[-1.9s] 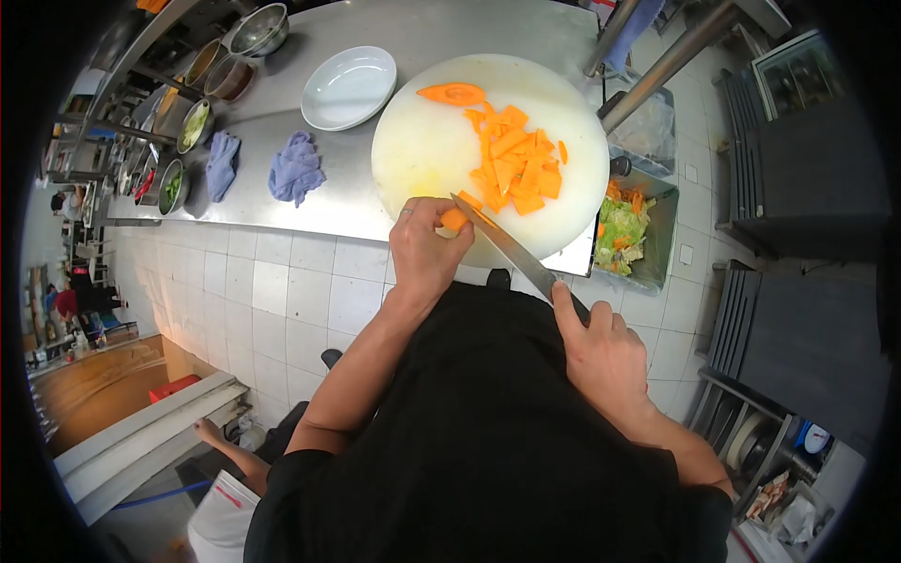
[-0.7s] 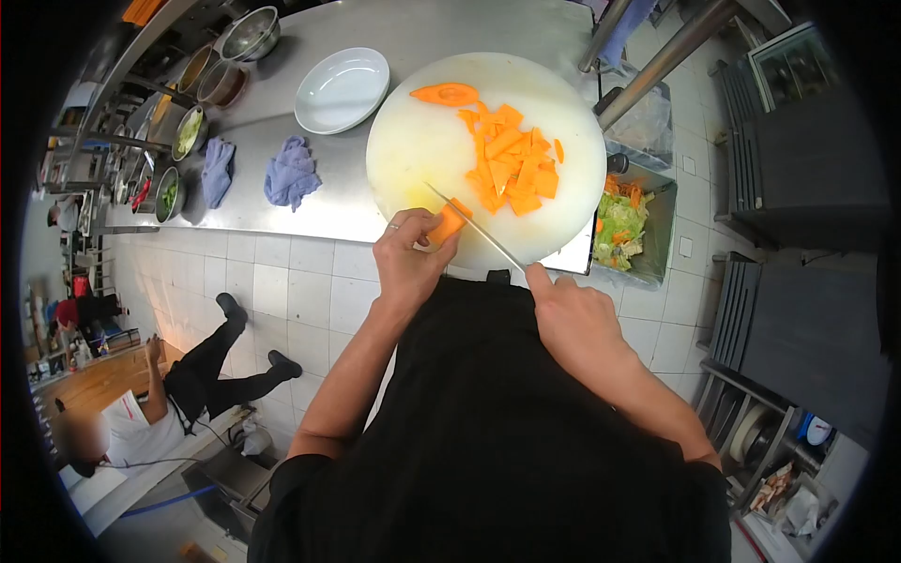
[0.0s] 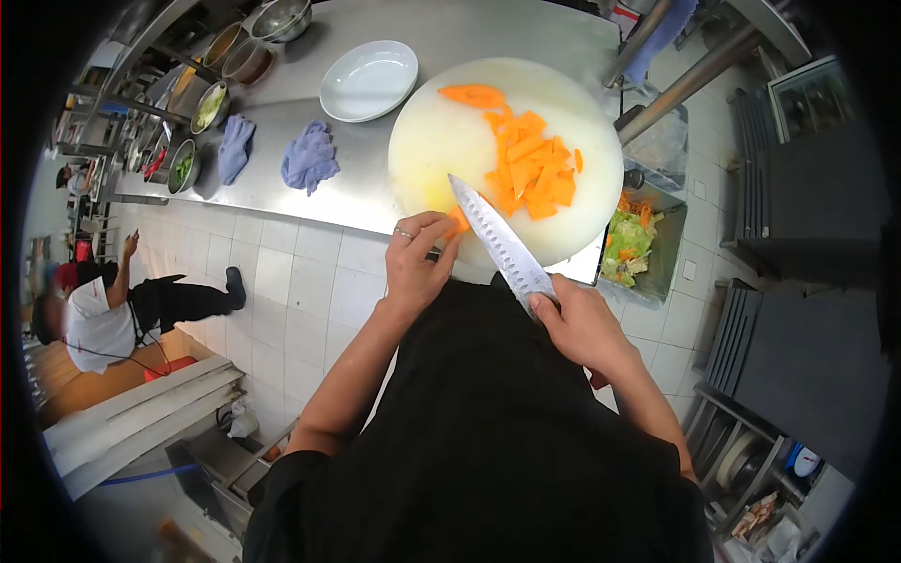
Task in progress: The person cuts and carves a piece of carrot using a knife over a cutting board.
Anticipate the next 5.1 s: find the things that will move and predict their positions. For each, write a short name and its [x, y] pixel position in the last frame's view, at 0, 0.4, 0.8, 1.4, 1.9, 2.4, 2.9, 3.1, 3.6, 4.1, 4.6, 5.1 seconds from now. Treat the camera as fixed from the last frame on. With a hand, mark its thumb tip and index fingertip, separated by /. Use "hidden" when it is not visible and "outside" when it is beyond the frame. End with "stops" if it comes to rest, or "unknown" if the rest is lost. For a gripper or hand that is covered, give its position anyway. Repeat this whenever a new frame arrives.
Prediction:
kitchen knife with red handle: [521, 272] [522, 271] [521, 267] [519, 259] [518, 256] [516, 254] [515, 258] [514, 257] [511, 247] [505, 243] [501, 242] [498, 246]
left hand: [456, 236]/[450, 215] [451, 231]/[452, 222] [446, 229]/[448, 222] [446, 230]/[446, 236] [445, 232]/[449, 230] [445, 231]/[447, 236] [443, 230]/[446, 229] [439, 224]/[441, 220] stops
right hand: [536, 292]/[552, 297] [534, 294]/[554, 300] [533, 292]/[555, 298] [531, 285]/[557, 289] [528, 282]/[555, 284] [529, 279]/[556, 280] [526, 283]/[551, 282] [525, 283]/[550, 284] [527, 273]/[550, 270] [521, 268]/[545, 266] [516, 266]/[539, 262] [510, 267]/[531, 265]

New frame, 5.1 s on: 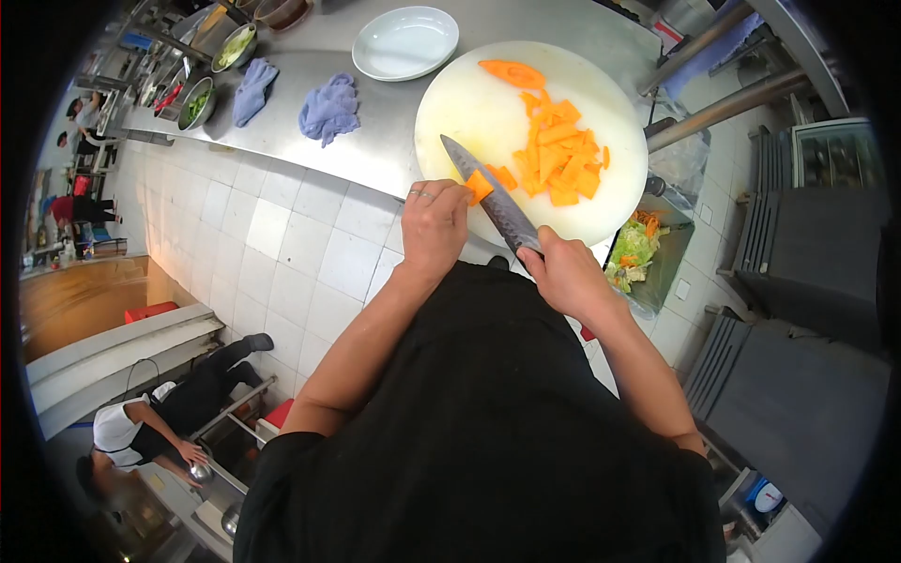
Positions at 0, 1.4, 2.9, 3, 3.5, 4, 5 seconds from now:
kitchen knife with red handle: [517, 225] [543, 272] [519, 237] [516, 235] [507, 231] [560, 220] [644, 211]
carrot chunk: [473, 190] [488, 194] [480, 195] [480, 196] [479, 195] [489, 187] [490, 173]
thin carrot slice: hidden hidden [492, 192] [491, 193] [488, 192] [545, 165] hidden
left hand: [462, 193]/[467, 189] [478, 208]/[487, 190] [472, 207]/[480, 195] [472, 208]/[480, 195] [471, 207]/[476, 195] [470, 198]/[469, 182] [471, 137]/[482, 107]
right hand: [526, 248]/[546, 250] [546, 289]/[551, 310] [524, 265]/[546, 273] [521, 262]/[542, 272] [509, 255]/[533, 267] [554, 238]/[556, 261] [640, 231]/[637, 230]

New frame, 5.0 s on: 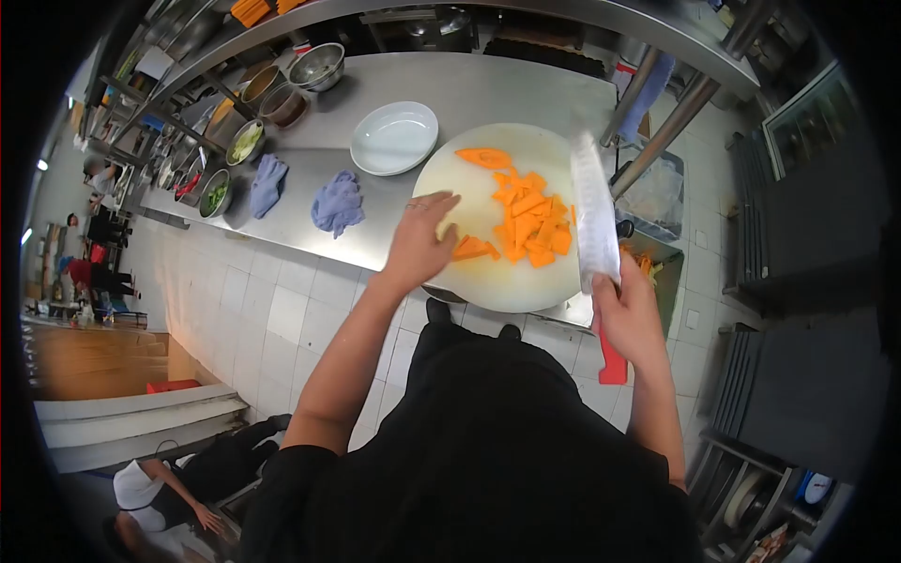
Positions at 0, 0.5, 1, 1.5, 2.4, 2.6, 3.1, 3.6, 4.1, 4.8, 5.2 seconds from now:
kitchen knife with red handle: [598, 253] [540, 301] [536, 317] [530, 323] [528, 322] [526, 318] [524, 314] [529, 325] [524, 323] [518, 309] [532, 311]
carrot chunk: [472, 248] [472, 258] [468, 269] stops
left hand: [452, 221]/[457, 194] [471, 267]/[468, 244] [467, 280]/[467, 252] [471, 280]/[470, 258] stops
right hand: [597, 271]/[596, 270] [556, 333]/[564, 334] [554, 348]/[561, 342] [562, 361]/[560, 344] [560, 359]/[559, 348] [557, 354]/[558, 349] [556, 349]/[556, 339] [557, 361]/[559, 354] [554, 357]/[556, 346] [548, 343]/[549, 336] [556, 345]/[563, 343]

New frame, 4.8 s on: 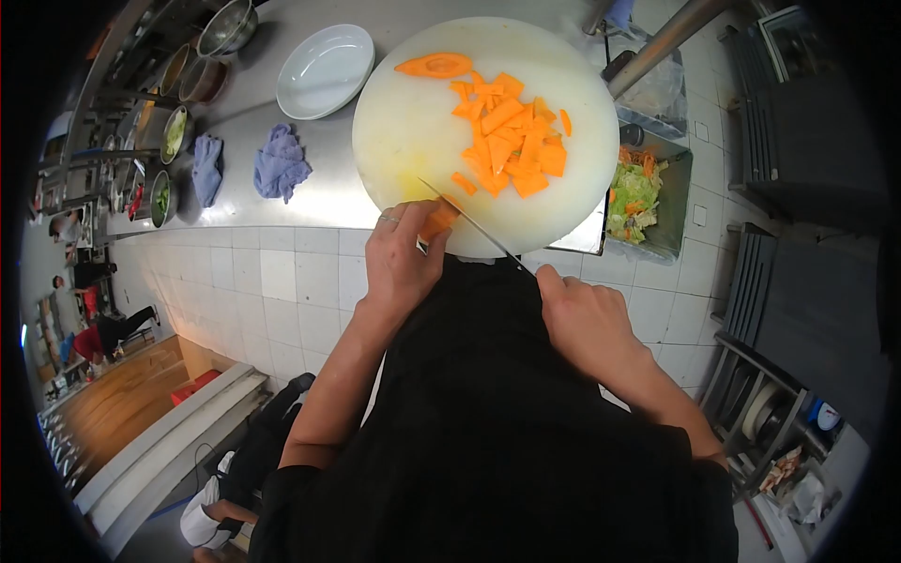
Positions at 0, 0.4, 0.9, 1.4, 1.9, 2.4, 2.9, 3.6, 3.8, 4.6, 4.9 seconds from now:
kitchen knife with red handle: [511, 258] [528, 261] [528, 280] [514, 267] [548, 247] [533, 247] [532, 241] [516, 267] [512, 269] [502, 259] [493, 253]
carrot chunk: [438, 221] [436, 219] [435, 221] [434, 221] [428, 207] [413, 205] [405, 205] [424, 198] stops
left hand: [443, 228]/[435, 202] [437, 230]/[433, 205] [438, 231]/[434, 206] [437, 230]/[434, 203] [428, 219]/[414, 193] [408, 216]/[405, 186] [419, 215]/[415, 168] [419, 188]/[406, 211] [415, 190]/[407, 213] stops
right hand: [554, 297]/[555, 289] [565, 304]/[573, 299] [557, 314]/[567, 311] [538, 297]/[550, 294] [566, 284]/[573, 284] [555, 281]/[567, 277] [558, 286]/[571, 284] [524, 291]/[545, 299] [523, 292]/[542, 299] [515, 287]/[539, 286] [501, 278]/[532, 280]

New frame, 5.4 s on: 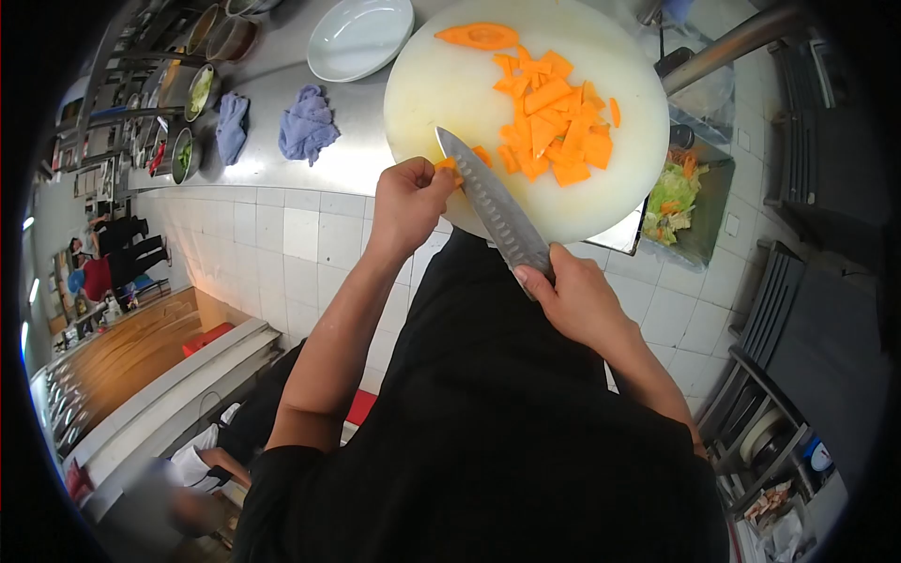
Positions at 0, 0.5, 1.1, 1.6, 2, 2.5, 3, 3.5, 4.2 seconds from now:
kitchen knife with red handle: [518, 238] [548, 236] [538, 249] [533, 242] [515, 234] [556, 227] [570, 256] [580, 257] [547, 269]
carrot chunk: [450, 170] [458, 169] [454, 171] [453, 171] [451, 170] [461, 167] [457, 172] [456, 188] [455, 188]
left hand: [452, 167]/[441, 193] [446, 169]/[440, 192] [446, 171]/[437, 193] [445, 166]/[439, 187] [445, 166]/[437, 189] [442, 172]/[439, 189] [443, 189]/[449, 148] [460, 187]/[456, 153] [439, 182]/[446, 195]
right hand: [520, 267]/[548, 270] [553, 268]/[577, 275] [544, 278]/[573, 285] [539, 271]/[567, 280] [517, 266]/[542, 270] [553, 254]/[564, 282] [572, 289]/[584, 296] [583, 293]/[601, 304] [557, 304]/[586, 302]

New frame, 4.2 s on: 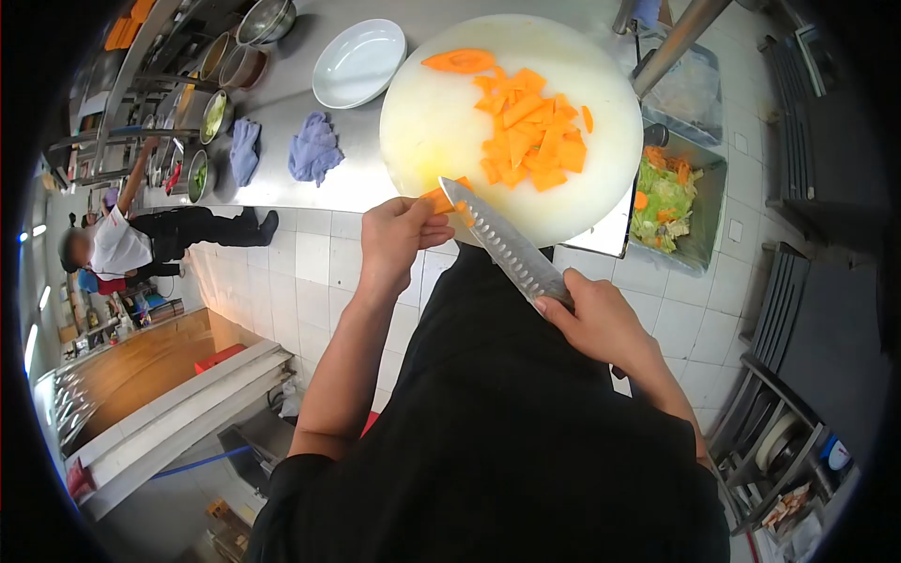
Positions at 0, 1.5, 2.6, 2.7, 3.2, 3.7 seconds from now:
kitchen knife with red handle: [529, 269] [508, 260] [515, 260] [511, 258] [534, 242] [542, 247]
carrot chunk: [442, 198] [438, 203] [446, 204] [447, 204] [454, 199] [457, 186]
left hand: [426, 193]/[435, 205] [433, 194]/[435, 215] [437, 202]/[441, 216] [437, 202]/[441, 217] [432, 203]/[435, 216] [435, 162]/[429, 184]
right hand: [540, 300]/[570, 300] [517, 290]/[549, 293] [521, 291]/[554, 296] [518, 289]/[550, 295] [535, 272]/[549, 292] [549, 279]/[576, 287]

